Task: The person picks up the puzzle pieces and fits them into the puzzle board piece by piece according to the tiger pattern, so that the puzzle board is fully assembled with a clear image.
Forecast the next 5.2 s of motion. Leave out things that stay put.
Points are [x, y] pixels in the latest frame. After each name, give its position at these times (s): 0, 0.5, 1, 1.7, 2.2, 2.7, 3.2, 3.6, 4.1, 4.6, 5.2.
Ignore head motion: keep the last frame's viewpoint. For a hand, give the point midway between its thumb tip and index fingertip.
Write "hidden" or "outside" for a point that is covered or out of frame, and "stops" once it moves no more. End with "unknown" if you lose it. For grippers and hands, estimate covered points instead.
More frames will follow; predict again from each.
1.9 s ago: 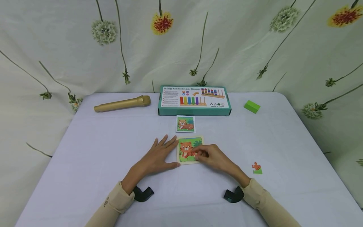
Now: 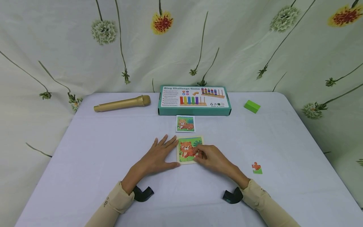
orange and green tiger puzzle piece: [257, 168] [257, 168] [257, 168] [257, 168] [257, 168] [257, 168] [256, 167] [256, 166] [250, 158] [240, 154] [228, 150]
right hand: [187, 158] [186, 157] [188, 158] [218, 154] [238, 159] [247, 167] [247, 168] [247, 167] [242, 158] [232, 155] [221, 151]

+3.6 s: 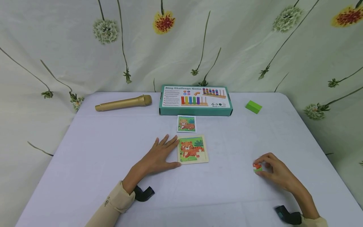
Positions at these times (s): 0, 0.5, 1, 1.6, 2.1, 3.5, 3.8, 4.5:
orange and green tiger puzzle piece: [258, 167] [252, 158] [241, 154] [230, 150] [217, 150] [202, 153] stops
right hand: [248, 168] [243, 159] [233, 156] [222, 152] [208, 152] [192, 155] [193, 155] [195, 156]

